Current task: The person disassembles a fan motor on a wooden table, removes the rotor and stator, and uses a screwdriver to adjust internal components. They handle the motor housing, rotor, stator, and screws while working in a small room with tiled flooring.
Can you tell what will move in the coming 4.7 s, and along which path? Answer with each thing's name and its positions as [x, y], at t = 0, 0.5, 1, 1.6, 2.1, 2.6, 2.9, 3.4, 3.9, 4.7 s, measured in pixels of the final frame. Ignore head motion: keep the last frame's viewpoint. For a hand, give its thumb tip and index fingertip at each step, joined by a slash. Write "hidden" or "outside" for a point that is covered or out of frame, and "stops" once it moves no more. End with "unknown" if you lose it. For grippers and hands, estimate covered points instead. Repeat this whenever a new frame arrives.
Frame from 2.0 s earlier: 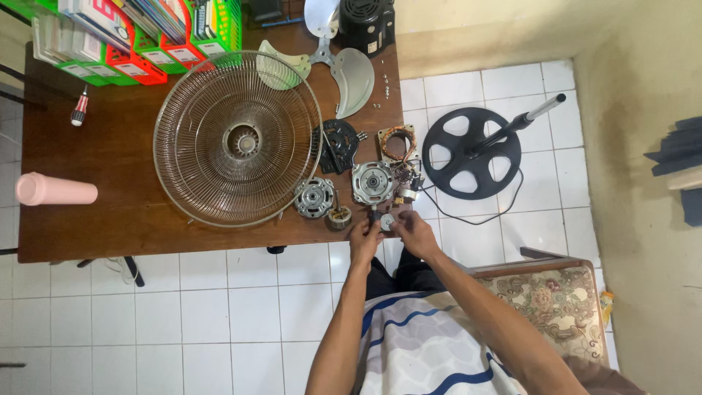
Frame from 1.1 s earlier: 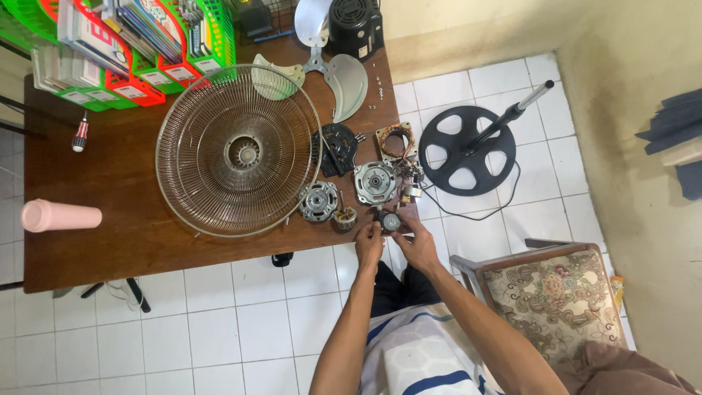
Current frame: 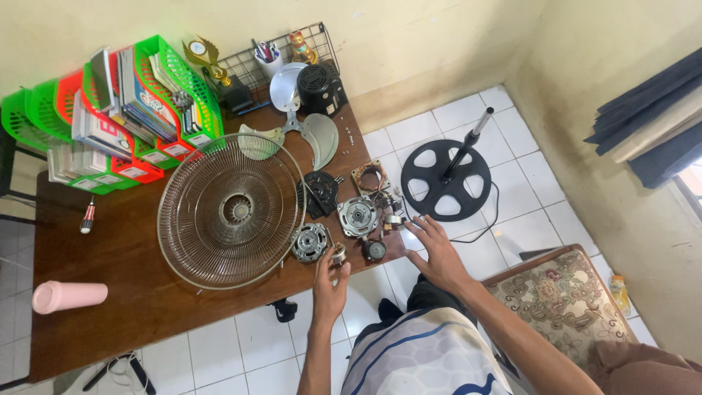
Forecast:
square stator with copper windings: [370, 179] [370, 179] [370, 179] [371, 193] [372, 198] [379, 196] [390, 195] [394, 197] [366, 219] [368, 221]
silver motor housing: [358, 217] [358, 217] [358, 217] [358, 217] [358, 217] [361, 223] [363, 222] [363, 225] [360, 231] [365, 219]
left hand: [347, 264]/[334, 248] [340, 234]/[330, 224] [353, 199]/[343, 194] [364, 192]/[351, 189] [363, 205]/[349, 198] [342, 223]/[347, 211] [345, 222]/[349, 210] [343, 224]/[348, 208] [343, 222]/[347, 209] [344, 214]/[348, 218]
right hand: [408, 254]/[406, 223] [414, 216]/[418, 191] [396, 184]/[400, 166] [380, 189]/[391, 176] [378, 195]/[387, 190] [389, 200]/[391, 192] [395, 205]/[402, 195] [395, 209]/[407, 196] [382, 236]/[378, 213] [379, 248]/[371, 227]

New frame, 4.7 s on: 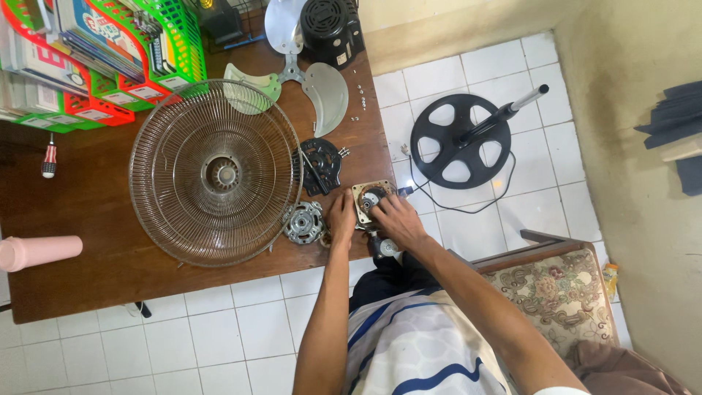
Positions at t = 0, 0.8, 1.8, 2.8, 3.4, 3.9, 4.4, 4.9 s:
left hand: [347, 191]/[350, 191] [343, 201]/[351, 193] [347, 214]/[350, 204] [357, 216]/[365, 211] [355, 215]/[364, 210] [367, 212]/[352, 197] [366, 211]/[356, 197] [375, 215]/[355, 199]
right hand: [382, 234]/[376, 212] [371, 230]/[362, 186] [379, 229]/[361, 192] [381, 233]/[364, 194] [383, 222]/[360, 192] [372, 223]/[367, 183] [403, 186]/[403, 178] [390, 187]/[394, 183]

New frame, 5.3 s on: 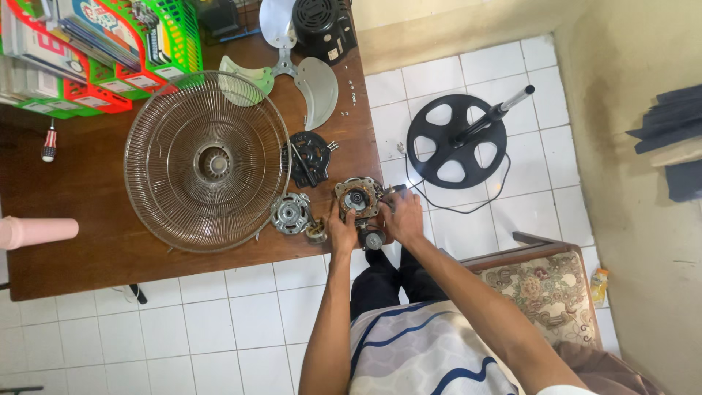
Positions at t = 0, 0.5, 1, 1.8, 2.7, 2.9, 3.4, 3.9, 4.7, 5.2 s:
left hand: [354, 211]/[336, 195] [357, 217]/[335, 202] [378, 217]/[370, 200] [380, 221]/[372, 201] [356, 220]/[344, 216] [351, 217]/[353, 214] [352, 216]/[350, 216] [354, 218]/[351, 218] [342, 190]/[338, 188] [341, 188]/[341, 193]
right hand: [381, 206]/[387, 200] [385, 203]/[386, 202] [389, 212]/[387, 206] [385, 207]/[387, 205] [382, 212]/[385, 207] [385, 211]/[388, 206] [380, 212]/[387, 209] [380, 181]/[382, 176] [371, 178]/[376, 178] [368, 178]/[376, 181]

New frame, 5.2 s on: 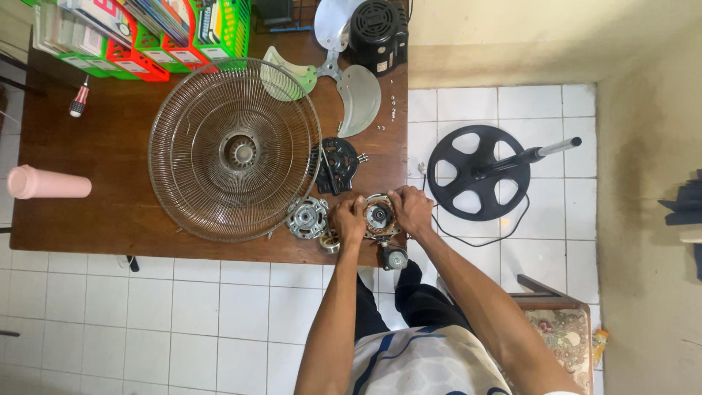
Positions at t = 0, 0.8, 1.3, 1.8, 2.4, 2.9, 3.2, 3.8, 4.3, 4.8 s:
small round oscillation motor: [397, 259] [397, 259] [397, 259] [397, 259] [397, 259] [397, 259] [397, 259] [397, 259] [390, 264] [383, 266]
left hand: [361, 198]/[359, 202] [376, 227]/[364, 217] [376, 226]/[365, 214] [376, 228]/[363, 215] [401, 227]/[359, 204] [403, 230]/[363, 205] [403, 231]/[363, 206] [369, 231]/[360, 221] [362, 233]/[368, 234] [365, 238]/[366, 234]
right hand: [390, 193]/[398, 197] [391, 232]/[404, 213] [394, 234]/[406, 214] [406, 248]/[406, 228] [410, 226]/[411, 222] [421, 217]/[408, 199] [416, 219]/[404, 204] [407, 233]/[405, 229] [399, 234]/[400, 227] [393, 235]/[395, 225]

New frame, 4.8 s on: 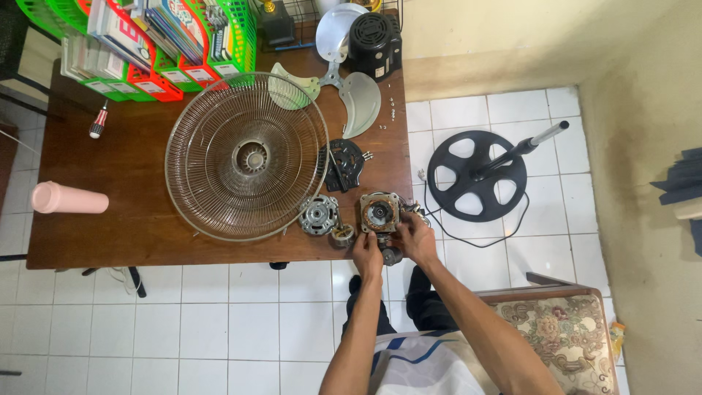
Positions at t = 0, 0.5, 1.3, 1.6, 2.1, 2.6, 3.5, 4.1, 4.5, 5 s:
square stator with copper windings: [380, 212] [375, 212] [352, 205] [354, 204] [354, 204] [354, 204] hidden hidden hidden hidden
cylindrical rotor with shaft: [341, 235] [342, 231] [340, 238] [339, 236] [313, 235] [337, 199] [355, 206] [338, 222] [327, 226] [309, 221]
silver motor housing: [378, 213] [373, 211] [348, 204] [350, 204] [350, 204] hidden hidden hidden hidden hidden
small round oscillation motor: [392, 256] [388, 254] [365, 247] stops
wired switch and timer assembly: [412, 212] [408, 213] [408, 213] [391, 212] [400, 214] [400, 214] [400, 214] hidden hidden hidden
left hand: [372, 232]/[372, 229] [354, 235]/[334, 221] [351, 241]/[335, 227] [349, 243]/[333, 227] [325, 233]/[314, 230] [327, 210]/[325, 191] [361, 227]/[351, 172] [357, 250]/[331, 193] [341, 249]/[316, 206] [327, 246]/[303, 199]
right hand: [399, 224]/[399, 217] [386, 216]/[400, 195] [359, 210]/[381, 191] [376, 219]/[391, 204] [367, 232]/[373, 219] [345, 242]/[342, 226] [359, 243]/[358, 228] [349, 217]/[356, 205] [371, 191]/[349, 207] [351, 220]/[353, 211]

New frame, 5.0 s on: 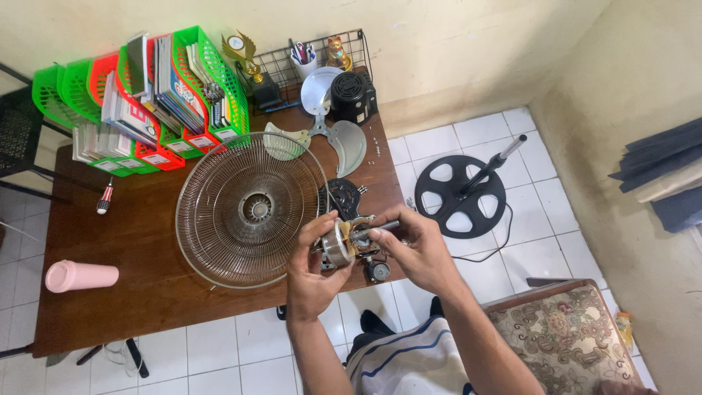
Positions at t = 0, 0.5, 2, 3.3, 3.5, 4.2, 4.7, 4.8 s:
cylindrical rotor with shaft: [339, 242] [371, 226] [389, 233] stops
left hand: [357, 262]/[334, 223] [382, 251]/[332, 198] [412, 248]/[392, 207] [390, 236]/[393, 202] [392, 238]/[398, 203] stops
right hand: [375, 235]/[374, 228] [389, 224]/[377, 233] [404, 245]/[405, 223] [404, 225]/[405, 222] [406, 215]/[411, 223] [406, 236]/[407, 220] [407, 224]/[414, 226] [406, 225]/[416, 232]

